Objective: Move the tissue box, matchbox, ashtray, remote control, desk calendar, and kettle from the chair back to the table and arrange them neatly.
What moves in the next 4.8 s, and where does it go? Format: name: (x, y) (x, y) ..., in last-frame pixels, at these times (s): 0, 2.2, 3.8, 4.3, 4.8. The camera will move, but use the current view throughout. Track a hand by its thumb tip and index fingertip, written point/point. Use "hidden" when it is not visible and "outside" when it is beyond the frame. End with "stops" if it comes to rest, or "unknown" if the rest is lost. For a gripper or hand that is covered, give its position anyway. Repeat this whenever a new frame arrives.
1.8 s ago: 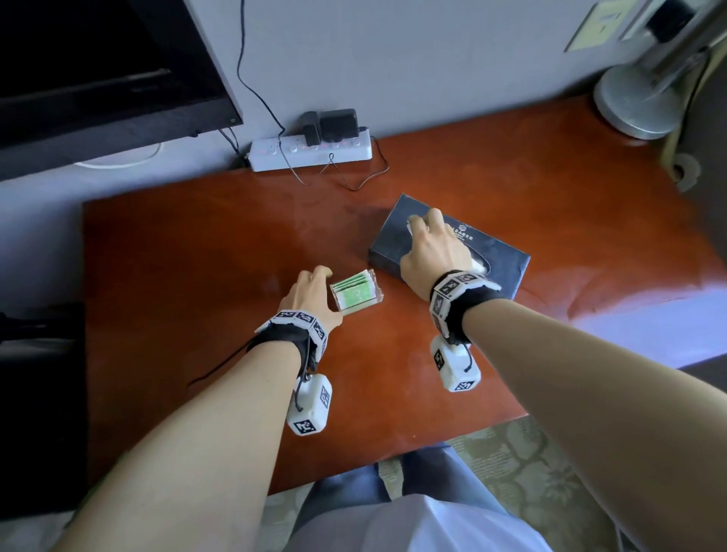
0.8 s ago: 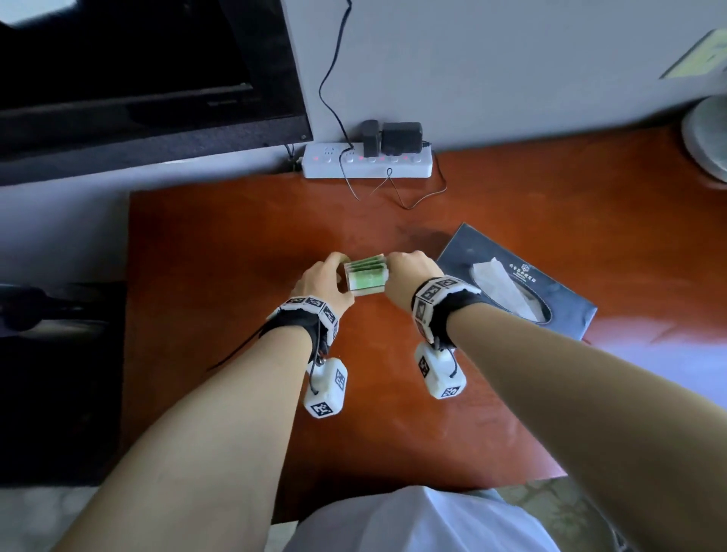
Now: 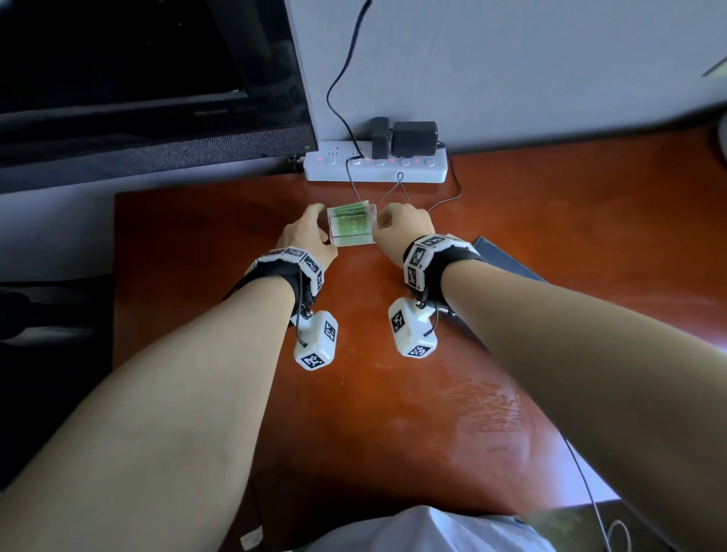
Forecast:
left hand: (332, 245)/(324, 206) outside outside outside outside
right hand: (379, 226)/(378, 227) outside outside outside outside

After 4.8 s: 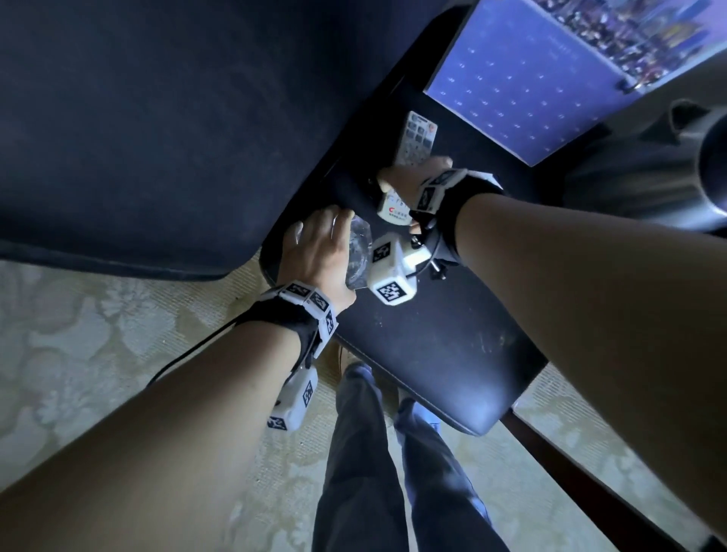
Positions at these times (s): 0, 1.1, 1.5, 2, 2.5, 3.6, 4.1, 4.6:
glass ashtray: (350, 252) hidden hidden hidden outside outside outside outside
white remote control: (408, 166) hidden hidden hidden outside outside outside outside

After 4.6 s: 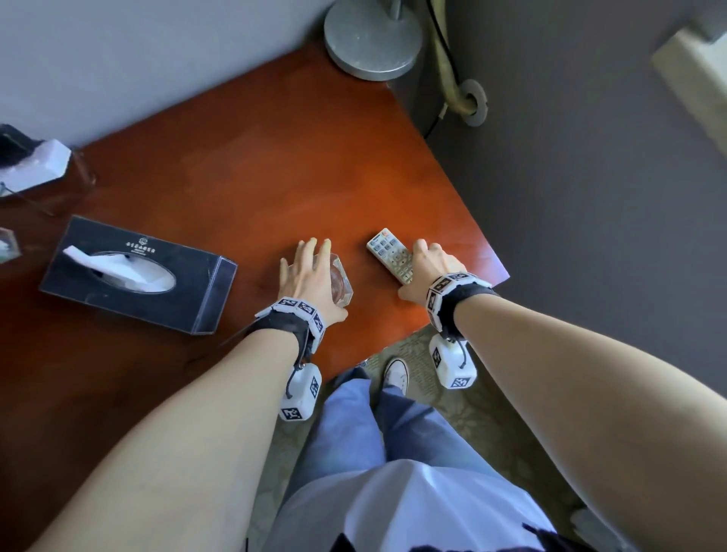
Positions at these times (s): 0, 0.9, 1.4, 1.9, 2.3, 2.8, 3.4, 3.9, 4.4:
glass ashtray: (331, 282) (319, 288) (319, 288) (319, 288) (319, 288) (319, 288) (320, 286) (306, 244) (78, 183)
white remote control: (398, 259) (377, 63) (372, 26) (367, 22) (367, 31) stops
left hand: (346, 313)/(323, 242) (359, 49)/(368, 58) (365, 15)/(370, 19) (361, 6)/(363, 3) (326, 41)/(325, 53) (263, 190)/(268, 194) (289, 287)/(289, 290) (270, 242)/(277, 249) outside/(16, 197)
right hand: (404, 292)/(420, 258) (376, 76)/(389, 72) (363, 36)/(386, 39) (359, 41)/(376, 41) (384, 47)/(387, 55) (370, 177)/(365, 187) (337, 269)/(350, 267) (311, 205)/(334, 220) (52, 129)/(108, 147)

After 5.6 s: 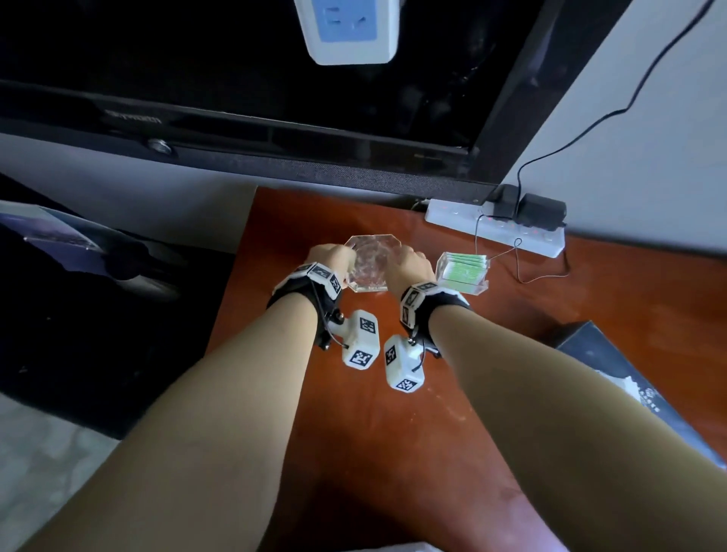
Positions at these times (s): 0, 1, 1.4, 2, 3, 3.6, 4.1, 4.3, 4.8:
glass ashtray: (371, 262) (386, 236) (386, 237) (390, 228) stops
left hand: (357, 259)/(355, 260) (367, 241)/(365, 240) (365, 260)/(363, 262) (370, 253)/(374, 251) (402, 293)/(412, 273) outside outside outside outside
right hand: (390, 257)/(398, 256) (398, 255)/(410, 239) (402, 261)/(403, 261) (401, 255)/(406, 251) (517, 303)/(487, 297) outside outside outside (35, 283)/(63, 281)

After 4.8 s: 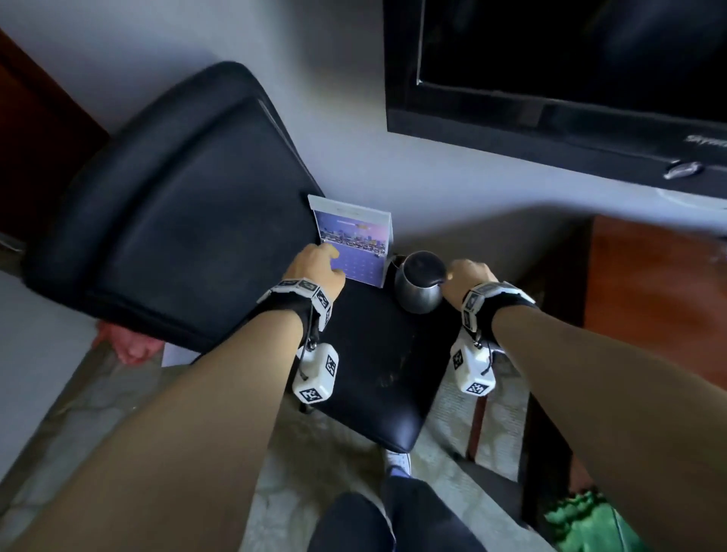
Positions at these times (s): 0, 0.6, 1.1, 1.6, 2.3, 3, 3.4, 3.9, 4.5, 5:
purple desk calendar: (353, 240) (358, 239) (356, 244) (361, 270) (693, 344) outside hidden outside outside outside
steel kettle with black lid: (420, 281) (421, 283) (429, 294) (447, 321) outside outside outside outside outside outside
left hand: (332, 269)/(335, 253) (362, 229)/(365, 208) (358, 223)/(359, 219) (352, 231)/(360, 220) outside unknown
right hand: (442, 282)/(448, 283) (437, 286)/(449, 276) (443, 312)/(454, 308) (453, 319)/(467, 322) outside unknown

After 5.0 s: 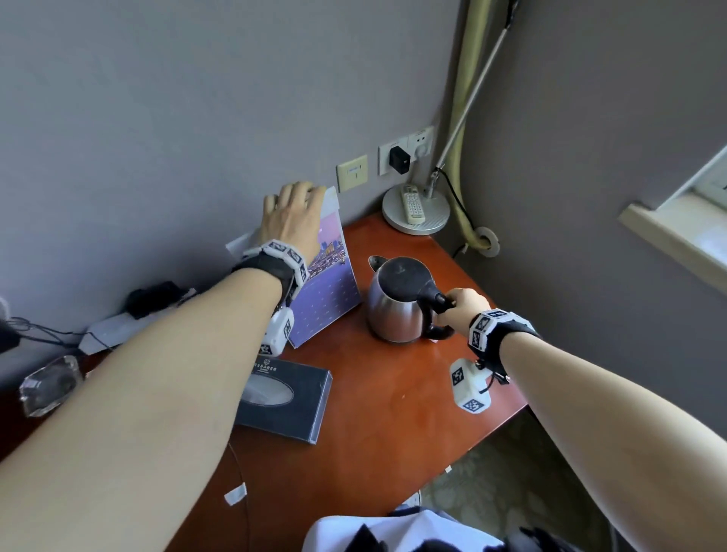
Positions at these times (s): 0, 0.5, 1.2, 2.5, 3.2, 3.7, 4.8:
purple desk calendar: (316, 271) (296, 263) stops
steel kettle with black lid: (402, 299) (405, 296) (441, 257) (448, 223) (450, 227) (452, 230) (456, 224)
left hand: (305, 230)/(321, 194) (394, 311)/(372, 284) (420, 267)/(407, 247) (426, 247)/(412, 220) (433, 247)/(414, 222) (436, 249)/(416, 225) (268, 302)/(268, 321)
right hand: (444, 319)/(442, 309) (437, 323)/(446, 317) (470, 281)/(469, 278) (478, 242)/(464, 221) (483, 245)/(467, 229) (488, 247)/(471, 233) (355, 219)/(350, 207)

